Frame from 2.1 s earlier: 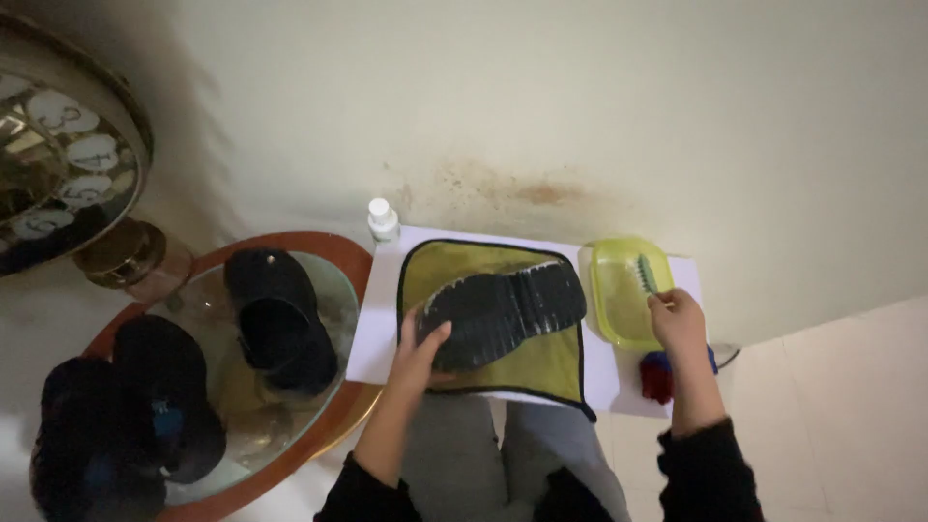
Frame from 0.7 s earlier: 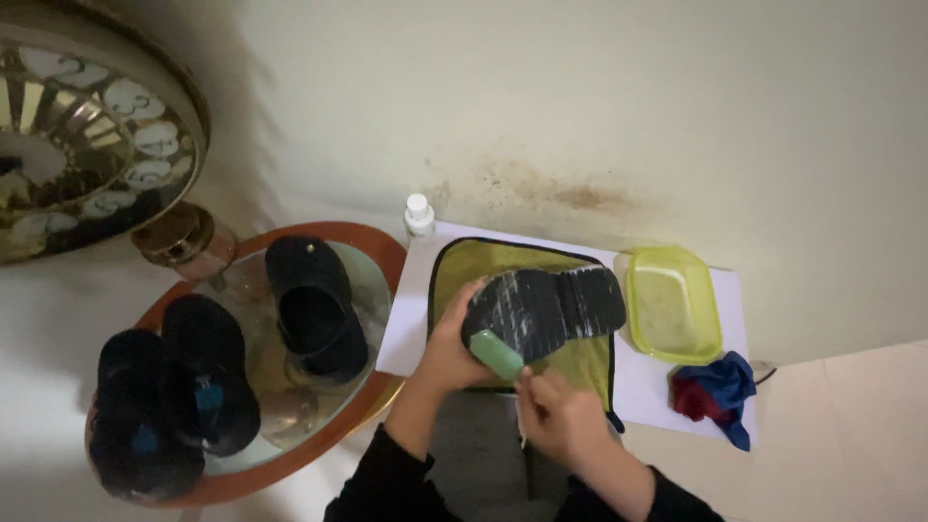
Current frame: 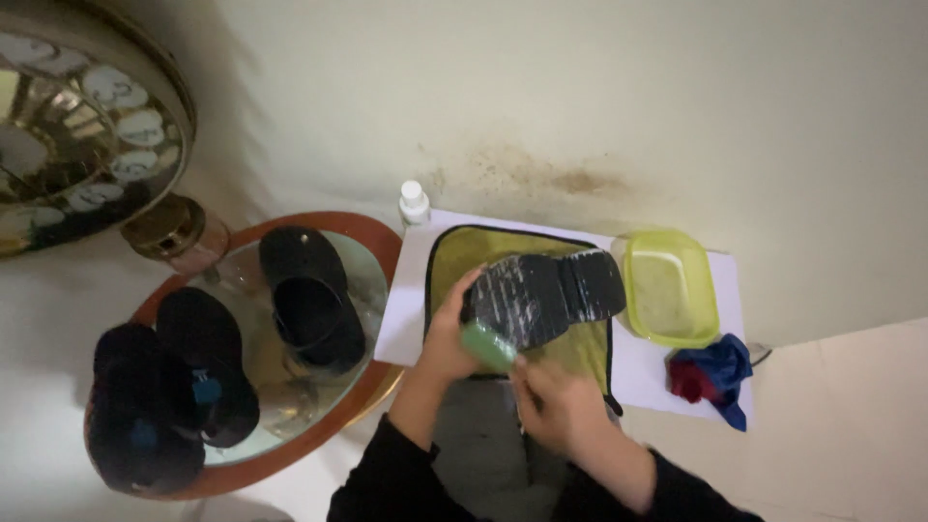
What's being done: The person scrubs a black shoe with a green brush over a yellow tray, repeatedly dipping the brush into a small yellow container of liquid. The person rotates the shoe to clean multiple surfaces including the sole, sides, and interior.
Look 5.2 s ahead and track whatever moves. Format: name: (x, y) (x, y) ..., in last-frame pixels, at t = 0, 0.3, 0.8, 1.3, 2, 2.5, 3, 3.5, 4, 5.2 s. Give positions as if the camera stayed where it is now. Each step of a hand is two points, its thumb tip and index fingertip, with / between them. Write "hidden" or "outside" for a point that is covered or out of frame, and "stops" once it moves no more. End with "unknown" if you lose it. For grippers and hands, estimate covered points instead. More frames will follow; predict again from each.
green scrub brush: (493, 349) (495, 299) (509, 353) (516, 355) (534, 279) (540, 304) (552, 318) (555, 322) (562, 319) (503, 321)
left hand: (511, 341)/(480, 270) (522, 357)/(487, 285) (516, 351)/(480, 272) (518, 354)/(483, 269) (505, 361)/(477, 274) (505, 355)/(475, 273) (501, 355)/(472, 276) (501, 357)/(472, 277) (495, 361)/(468, 279) (500, 367)/(473, 276)
right hand: (512, 379)/(522, 382) (509, 333)/(516, 335) (529, 380)/(537, 384) (535, 372)/(553, 392) (548, 305)/(562, 323) (554, 332)/(559, 342) (560, 346)/(564, 355) (558, 353)/(564, 363) (562, 351)/(563, 359) (524, 351)/(526, 346)

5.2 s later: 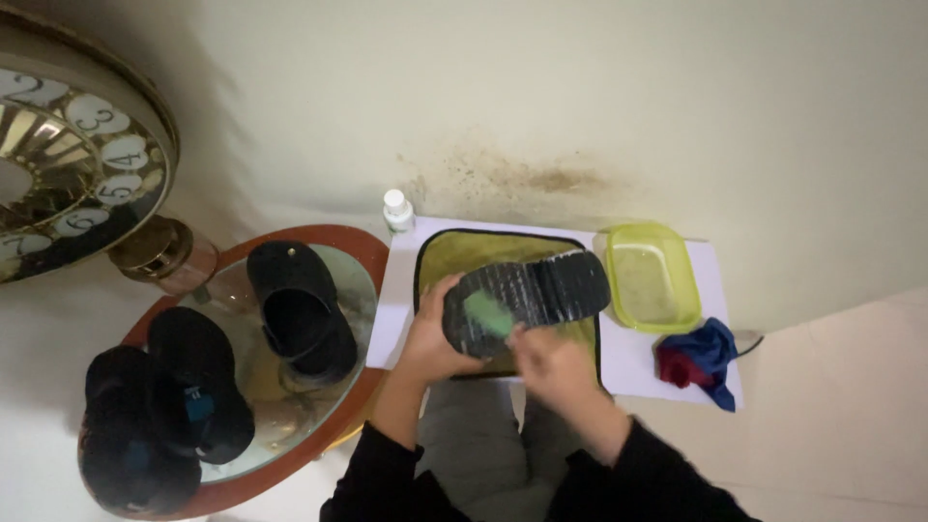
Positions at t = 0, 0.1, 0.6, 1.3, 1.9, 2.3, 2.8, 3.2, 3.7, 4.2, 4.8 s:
green scrub brush: (493, 318) (536, 291) (507, 349) (653, 277) (596, 301) (578, 280) (588, 262) (568, 270) (546, 264) (559, 260) (573, 311)
left hand: (491, 361)/(460, 275) (492, 360)/(461, 274) (490, 354)/(451, 271) (508, 367)/(469, 275) (501, 366)/(488, 268) (498, 368)/(485, 274) (496, 372)/(486, 275) (494, 369)/(482, 275) (494, 364)/(481, 266) stops
right hand: (514, 346)/(517, 341) (549, 319)/(555, 327) (521, 372)/(530, 391) (658, 300)/(662, 302) (605, 326)/(608, 333) (578, 310)/(579, 315) (594, 288)/(595, 284) (574, 299)/(574, 307) (560, 297)/(558, 282) (569, 288)/(570, 282) (576, 344)/(576, 348)

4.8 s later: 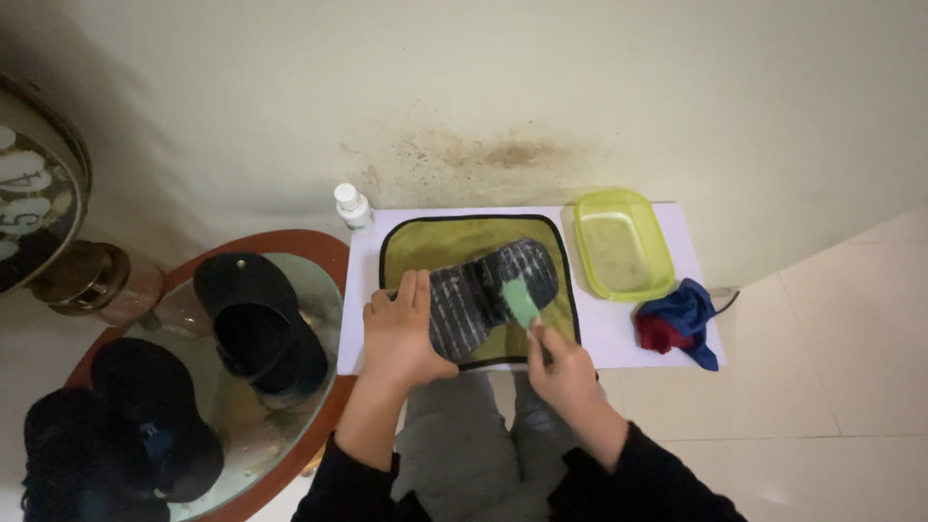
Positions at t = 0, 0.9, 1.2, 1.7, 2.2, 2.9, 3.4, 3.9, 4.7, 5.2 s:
green scrub brush: (523, 306) (547, 306) (547, 289) (553, 255) (553, 272) (530, 243) (545, 248) (533, 277) (525, 258) (548, 247)
right hand: (530, 340)/(530, 344) (548, 341)/(541, 337) (550, 319)/(551, 329) (569, 269)/(569, 277) (564, 289)/(563, 296) (546, 263)/(540, 265) (551, 271)/(551, 270) (542, 302)/(544, 301) (533, 292)/(535, 283) (556, 269)/(559, 274)

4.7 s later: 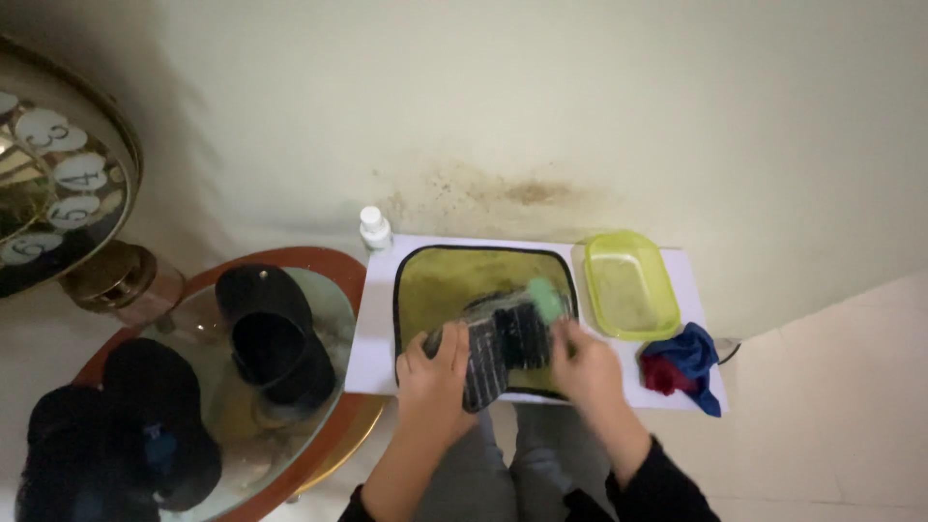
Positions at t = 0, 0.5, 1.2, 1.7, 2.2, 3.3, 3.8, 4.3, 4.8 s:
black clog shoe: (490, 344) (501, 339) (489, 326) stops
green scrub brush: (548, 303) (571, 293) (548, 334) (560, 336) (572, 300) (526, 339) (524, 312) (518, 291) (530, 277)
left hand: (471, 407)/(459, 326) (459, 399)/(460, 318) (467, 390)/(445, 289) (460, 393)/(439, 293) (459, 398)/(445, 296) stops
right hand: (555, 337)/(556, 328) (579, 316)/(580, 321) (550, 365)/(552, 371) (568, 365)/(565, 380) (576, 326)/(574, 330) (545, 378)/(540, 358) (547, 353)/(539, 329) (538, 332)/(532, 307) (538, 306)/(539, 306)

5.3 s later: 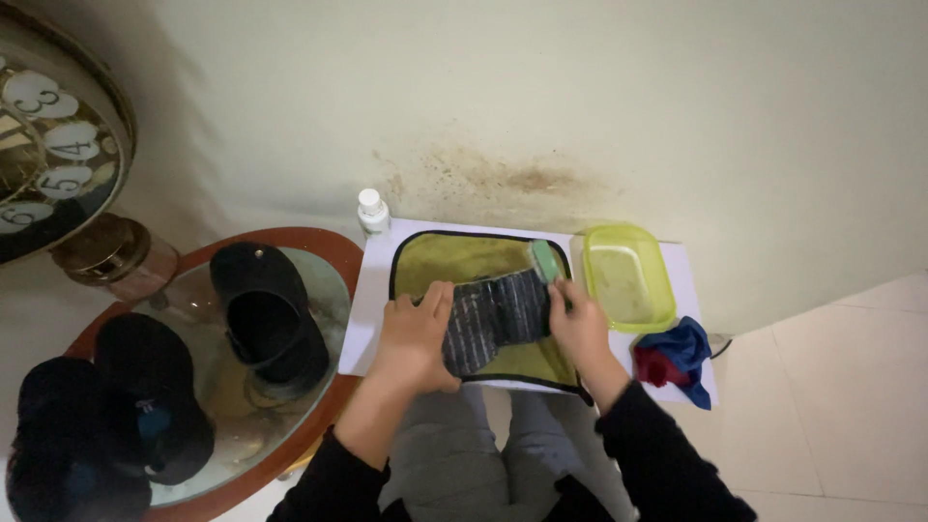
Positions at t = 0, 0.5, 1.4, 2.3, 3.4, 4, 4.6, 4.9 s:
black clog shoe: (486, 316) (492, 316) (496, 316) (479, 316) (504, 302) (497, 299) stops
green scrub brush: (547, 265) (562, 280) (572, 316) (470, 353) (473, 307) (483, 315) (530, 303) (524, 307)
left hand: (455, 387)/(448, 288) (452, 385)/(450, 284) (461, 386)/(447, 285) (450, 370)/(417, 290) (496, 371)/(439, 261) (489, 358)/(414, 265) stops
right hand: (551, 291)/(554, 288) (565, 307)/(568, 301) (574, 342)/(572, 347) (484, 387)/(487, 388) (489, 340)/(488, 352) (502, 368)/(495, 350) (538, 334)/(535, 338) (539, 341)/(533, 343)

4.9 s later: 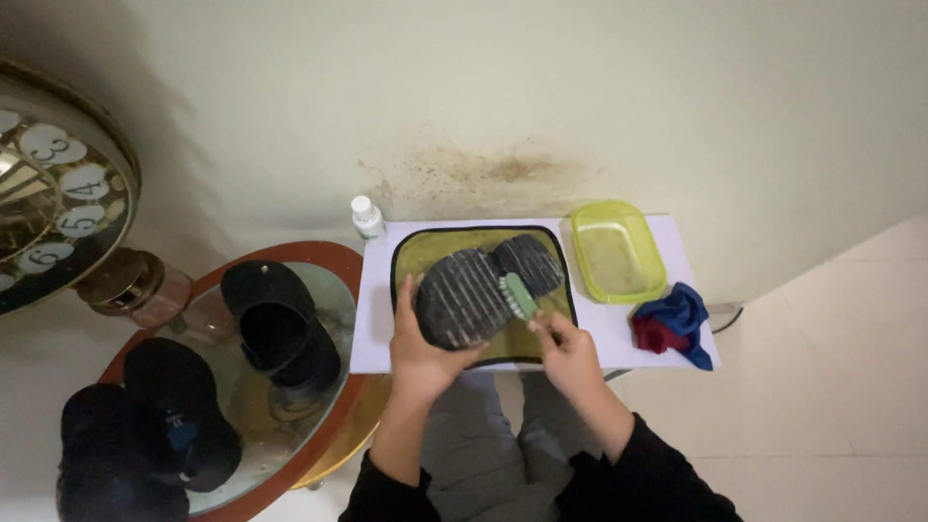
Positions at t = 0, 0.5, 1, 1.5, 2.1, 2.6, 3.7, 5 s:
black clog shoe: (487, 290) (501, 299) (497, 299) (471, 289) (490, 299) (493, 303) (488, 316) (486, 311)
green scrub brush: (521, 299) (489, 289) (505, 300) (529, 290) (468, 328) (512, 285) (619, 269) (601, 250)
left hand: (486, 348)/(409, 275) (490, 363)/(433, 276) (487, 362)/(423, 272) (458, 305)/(406, 293) (478, 357)/(426, 317) (483, 356)/(435, 312) (459, 369)/(424, 312) (462, 361)/(425, 306)
right hand: (539, 329)/(534, 332) (506, 325)/(501, 329) (519, 329)/(515, 335) (544, 319)/(543, 322) (485, 360)/(486, 353) (515, 317)/(520, 321) (624, 287)/(630, 281) (606, 274)/(610, 271)

